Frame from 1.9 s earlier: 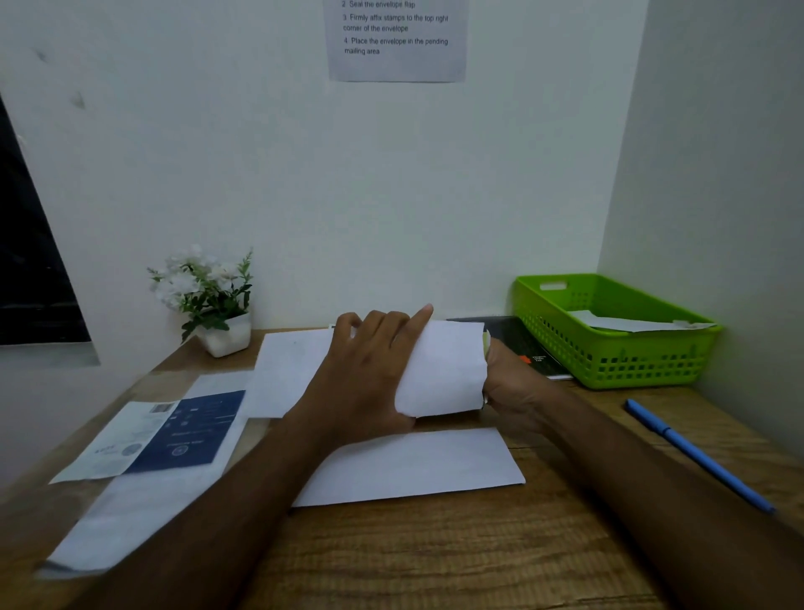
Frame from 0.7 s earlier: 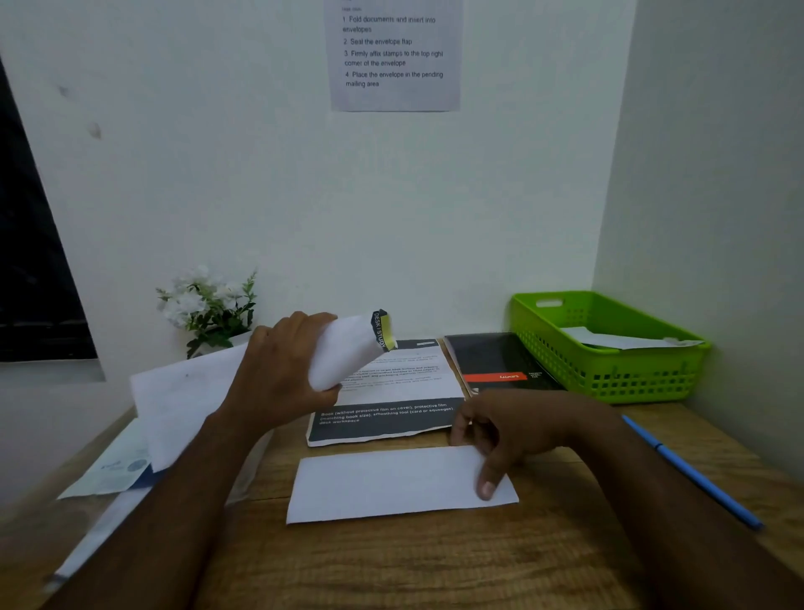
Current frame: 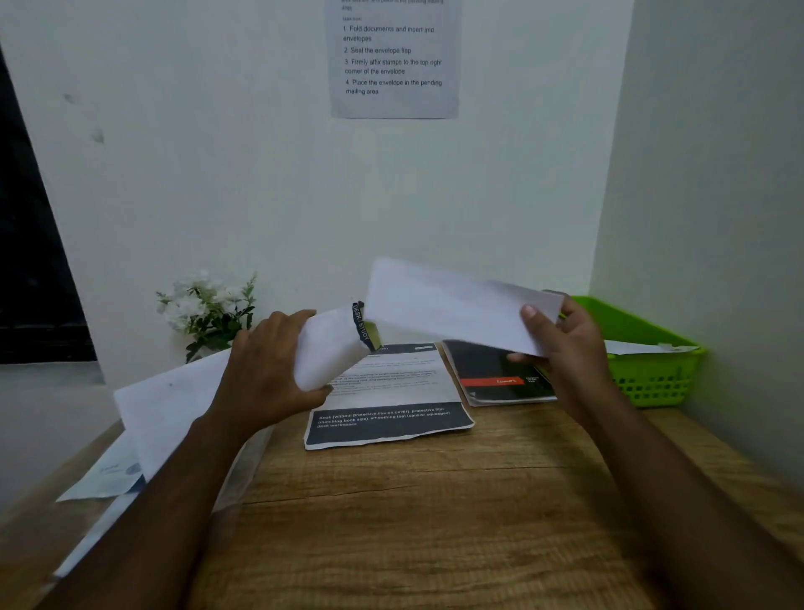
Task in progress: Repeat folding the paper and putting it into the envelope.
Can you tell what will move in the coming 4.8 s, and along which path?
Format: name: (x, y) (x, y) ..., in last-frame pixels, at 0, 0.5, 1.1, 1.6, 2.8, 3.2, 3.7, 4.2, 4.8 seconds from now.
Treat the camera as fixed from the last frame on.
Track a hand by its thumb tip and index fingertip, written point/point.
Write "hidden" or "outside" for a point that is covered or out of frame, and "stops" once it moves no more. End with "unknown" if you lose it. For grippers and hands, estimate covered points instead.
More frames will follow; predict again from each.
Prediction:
white envelope: (245, 384) (245, 385) (282, 379) (292, 383) (327, 394) (337, 394) (325, 400) (321, 405) (340, 356)
folded white paper: (462, 308) (453, 327) (445, 347) (441, 352) hidden hidden hidden hidden hidden
left hand: (331, 389)/(313, 319) (335, 392)/(316, 318) (357, 407)/(344, 324) (365, 409)/(357, 329) (406, 422)/(391, 334) (408, 430)/(406, 330) (406, 437)/(412, 339) (408, 433)/(419, 339) (430, 401)/(412, 315)
right hand: (524, 309)/(526, 298) (510, 316)/(522, 306) (495, 332)/(498, 319) (496, 329)/(490, 324) (441, 385)/(436, 368) (463, 358)/(446, 350) (444, 362)/(429, 368) (430, 384)/(422, 364) (430, 381)/(420, 354)

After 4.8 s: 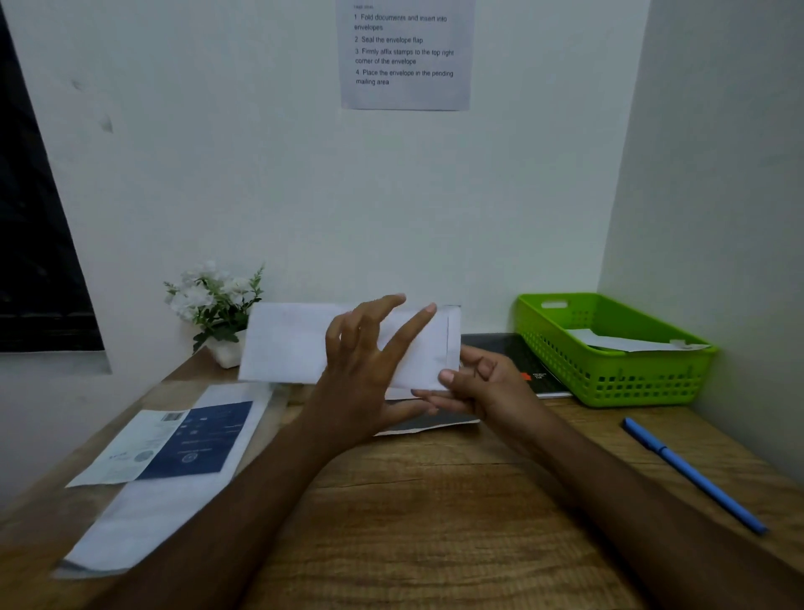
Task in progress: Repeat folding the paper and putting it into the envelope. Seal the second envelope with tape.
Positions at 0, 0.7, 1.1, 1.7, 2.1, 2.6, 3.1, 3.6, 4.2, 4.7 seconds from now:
white envelope: (349, 348) (407, 299) (430, 355) (421, 391) (423, 472) (423, 483) stops
small tape roll: hidden (284, 371) (284, 371) (284, 371) (284, 371) (284, 371) (284, 371) (290, 371) (368, 353) (408, 370)
left hand: (440, 395)/(423, 308) (371, 327)/(367, 311) (356, 335)/(364, 313) (321, 374)/(331, 369) (304, 454)/(316, 444) (303, 460)/(309, 454) (313, 428)/(295, 440) (284, 377)/(290, 353) (363, 375)/(374, 354) (415, 398)/(414, 369)
right hand: (439, 375)/(429, 347) (403, 383)/(402, 325) (518, 334)/(528, 322) (511, 357)/(501, 342) (521, 436)/(512, 422) (520, 434)/(511, 434) (509, 409)/(499, 411) (455, 401)/(448, 397) (439, 387)/(431, 378) (420, 394)/(421, 380)

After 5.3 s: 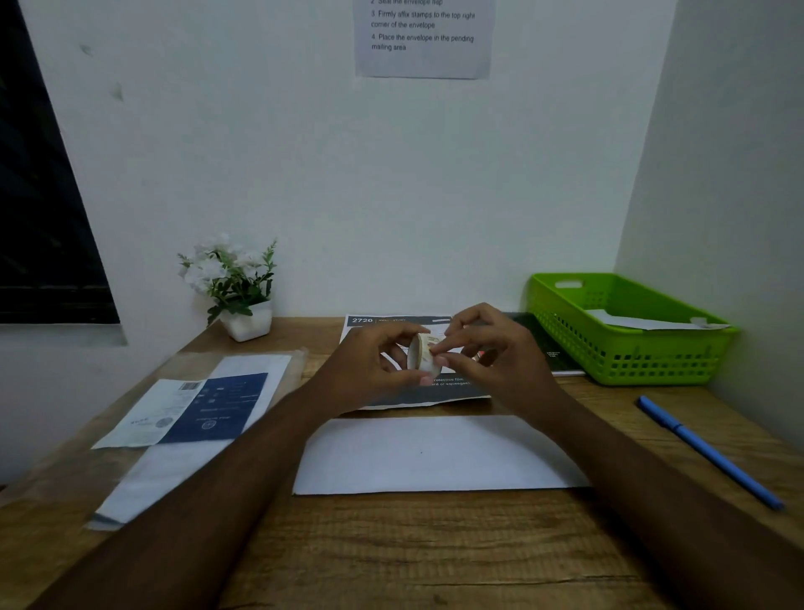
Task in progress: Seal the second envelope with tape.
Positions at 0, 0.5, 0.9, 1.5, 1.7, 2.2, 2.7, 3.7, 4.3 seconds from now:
small tape roll: (423, 356) (428, 366) (426, 372) (424, 369) (423, 368) (318, 338) (306, 342) stops
small patterned piece of tape: hidden hidden hidden (442, 344) (442, 343) (476, 311) (452, 340) hidden (438, 352)
left hand: (434, 383)/(432, 336) (435, 386)/(438, 356) (427, 395)/(439, 354) (417, 399)/(436, 343) (415, 399)/(435, 346) (322, 360)/(317, 315) (297, 350)/(303, 329) (437, 367)/(438, 365) (435, 361)/(443, 357)
right hand: (438, 361)/(434, 346) (439, 355)/(442, 360) (443, 346)/(443, 357) (450, 334)/(446, 348) (454, 330)/(446, 343) (485, 308)/(485, 316) (456, 348)/(457, 332) (438, 368)/(427, 344) (451, 345)/(450, 315)

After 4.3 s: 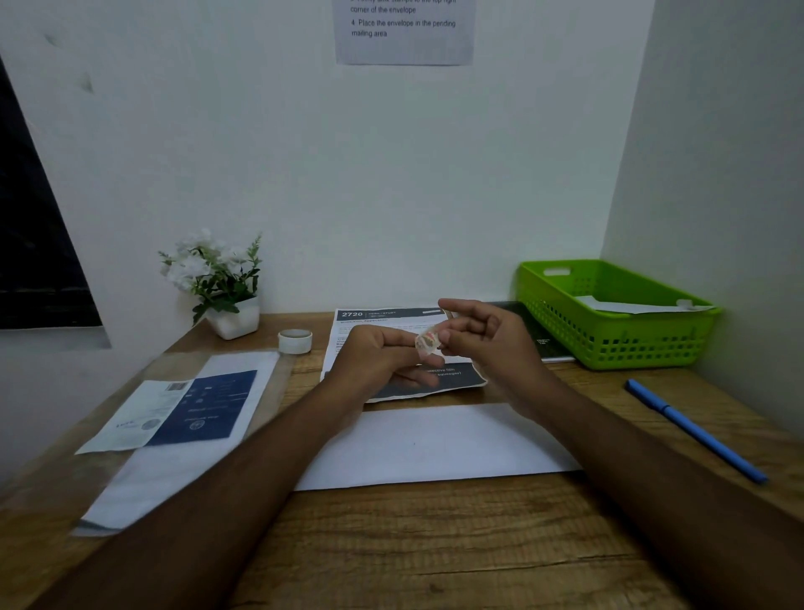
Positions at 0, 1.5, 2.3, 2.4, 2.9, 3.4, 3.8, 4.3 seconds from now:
white envelope: (427, 444) (432, 444) (432, 464) (425, 460) (368, 434) (371, 428) stops
small patterned piece of tape: (428, 342) (493, 319) (489, 317) (486, 319) (471, 326) (456, 356) (460, 341) (452, 344)
left hand: (426, 352)/(434, 348) (539, 410)/(517, 396) (541, 421)/(535, 407) (529, 403)/(529, 386) (443, 347)/(449, 340) (429, 339)/(441, 323) (427, 332)/(441, 317) (426, 333)/(442, 318)
right hand: (441, 335)/(439, 305) (491, 319)/(499, 293) (489, 318)/(496, 296) (486, 320)/(491, 300) (472, 332)/(473, 312) (455, 348)/(457, 319) (462, 331)/(455, 327) (455, 337)/(455, 334)

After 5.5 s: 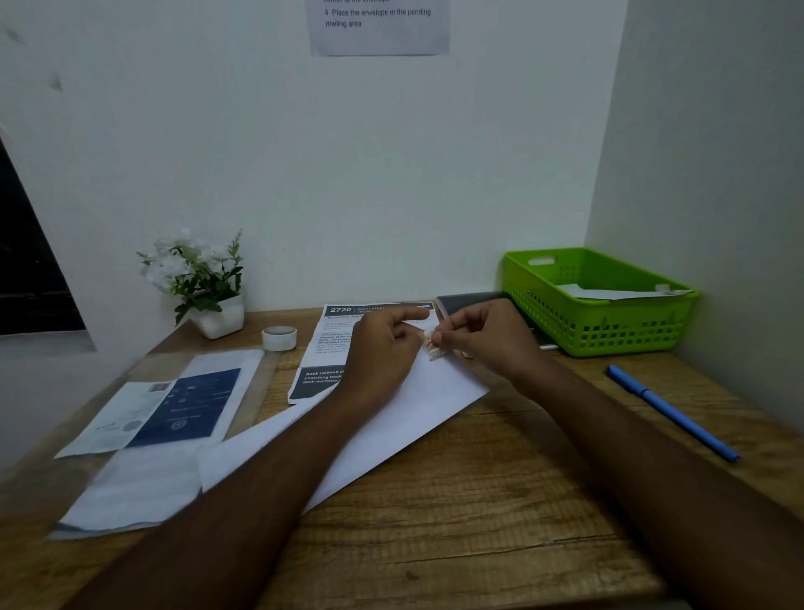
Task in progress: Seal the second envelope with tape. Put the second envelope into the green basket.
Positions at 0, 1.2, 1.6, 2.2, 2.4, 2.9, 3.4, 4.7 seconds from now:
white envelope: (354, 425) (349, 423) (350, 425) (351, 419) (350, 423) (368, 374) (389, 299) (620, 248)
small patterned piece of tape: (436, 346) (432, 346) (433, 345) (433, 336) (430, 344) (463, 319) (489, 300) (694, 270)
left hand: (423, 333)/(428, 312) (412, 332)/(425, 302) (421, 335)/(424, 300) (417, 334)/(415, 286) (415, 339)/(412, 281) (434, 324)/(442, 311) (459, 334)/(457, 327) (628, 294)/(591, 254)
right hand: (429, 337)/(435, 337) (420, 338)/(425, 336) (428, 334)/(425, 336) (428, 354)/(424, 336) (440, 345)/(426, 339) (458, 321)/(455, 321) (487, 296)/(482, 296) (696, 265)/(683, 274)

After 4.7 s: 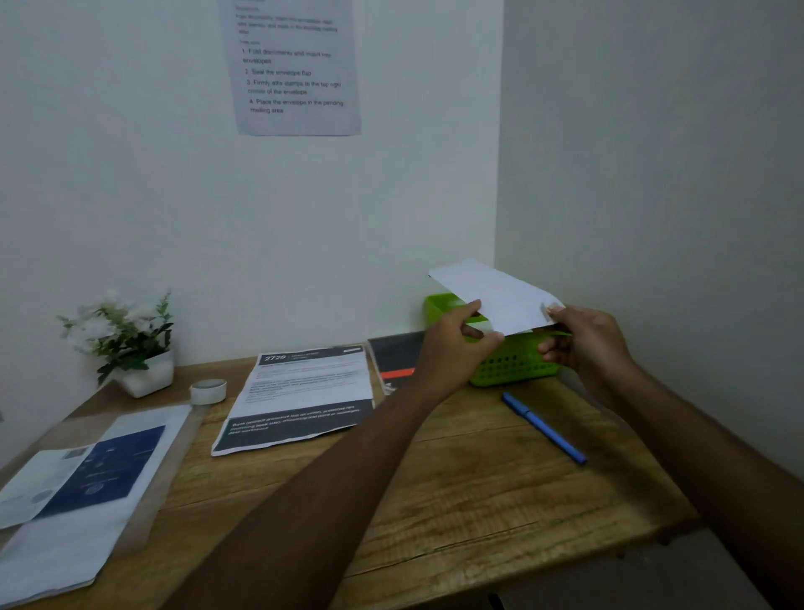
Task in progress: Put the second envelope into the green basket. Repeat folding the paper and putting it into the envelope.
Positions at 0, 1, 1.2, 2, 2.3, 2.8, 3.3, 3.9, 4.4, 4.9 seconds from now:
white envelope: (495, 296) (502, 331) stops
printed sheet with dark bands: (301, 392) (301, 392) (301, 392) (288, 430) (284, 479) (302, 483) (318, 484) (321, 480) (321, 476) (315, 487)
left hand: (502, 333)/(477, 300) (487, 339)/(481, 315) (440, 352)/(436, 330) (301, 489)/(303, 452) (309, 562)/(311, 494) (279, 464)/(277, 442) (283, 437)/(264, 396) (284, 436)/(255, 370) (271, 432)/(255, 366) (258, 433)/(256, 421)
right hand: (550, 307)/(542, 314) (544, 299)/(547, 305) (483, 310)/(488, 315) (331, 480)/(322, 455) (348, 550)/(336, 510) (351, 459)/(348, 450) (341, 414)/(345, 384) (345, 415)/(342, 359) (359, 409)/(344, 367) (367, 416)/(360, 406)

